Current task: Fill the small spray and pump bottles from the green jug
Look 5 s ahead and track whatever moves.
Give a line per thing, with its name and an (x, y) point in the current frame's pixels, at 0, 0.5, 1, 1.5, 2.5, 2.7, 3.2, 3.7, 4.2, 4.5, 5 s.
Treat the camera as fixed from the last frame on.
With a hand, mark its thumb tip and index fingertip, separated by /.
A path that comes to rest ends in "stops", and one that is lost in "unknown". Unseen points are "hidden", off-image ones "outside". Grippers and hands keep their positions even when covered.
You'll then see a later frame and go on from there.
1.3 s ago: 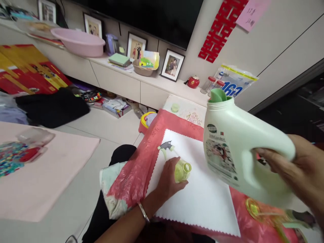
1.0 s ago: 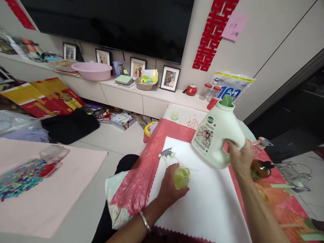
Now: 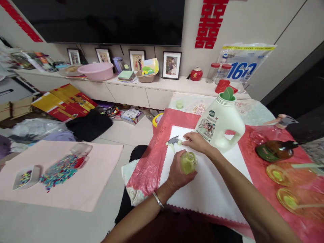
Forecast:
grey and green trigger spray head: (174, 141) (184, 124) (243, 117) (199, 150) (204, 156) (203, 156) (199, 156) (195, 155) (192, 154) stops
left hand: (195, 173)/(185, 151) (195, 174)/(186, 153) (196, 175)/(187, 152) (197, 175)/(187, 152) (199, 174)/(188, 153) (199, 174)/(188, 153) (200, 175)/(188, 153) (193, 175)/(185, 152) (197, 163)/(191, 154) (197, 159)/(192, 153) (196, 159)/(191, 153)
right hand: (181, 141)/(184, 139) (186, 126)/(189, 130) (231, 124)/(226, 122) (199, 155)/(194, 148) (201, 161)/(197, 152) (200, 160)/(196, 151) (198, 158)/(192, 151) (196, 161)/(193, 155) (194, 161)/(194, 157) (194, 160)/(192, 155) (198, 160)/(191, 154)

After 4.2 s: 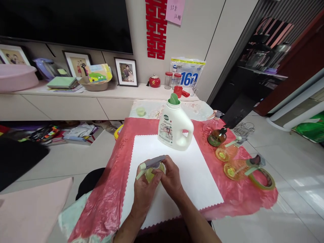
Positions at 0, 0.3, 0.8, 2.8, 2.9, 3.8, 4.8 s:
small yellow-green clear bottle: (154, 174) (152, 172) (152, 175) (151, 175) (151, 175) (153, 175) (183, 174)
grey and green trigger spray head: (153, 163) (150, 161) (149, 163) (149, 163) (149, 163) (147, 165) (186, 160)
left hand: (159, 171)/(153, 162) (158, 166)/(154, 161) (156, 167)/(152, 162) (152, 170)/(149, 167) (151, 171)/(149, 168) (147, 170)/(148, 168) (170, 186)/(166, 169)

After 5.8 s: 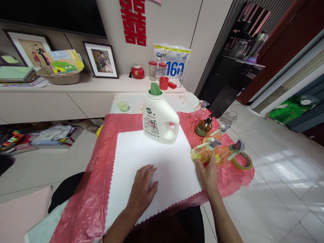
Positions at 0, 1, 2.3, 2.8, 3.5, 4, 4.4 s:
left hand: (153, 180)/(157, 169) (151, 181)/(158, 175) (143, 179)/(141, 161) (131, 181)/(134, 160) (132, 182)/(133, 161) (136, 181)/(134, 161) (134, 178)/(139, 159)
right hand: (198, 157)/(211, 152) (162, 176)/(160, 170) (153, 177)/(156, 165) (159, 177)/(160, 157) (159, 178)/(162, 156) unknown

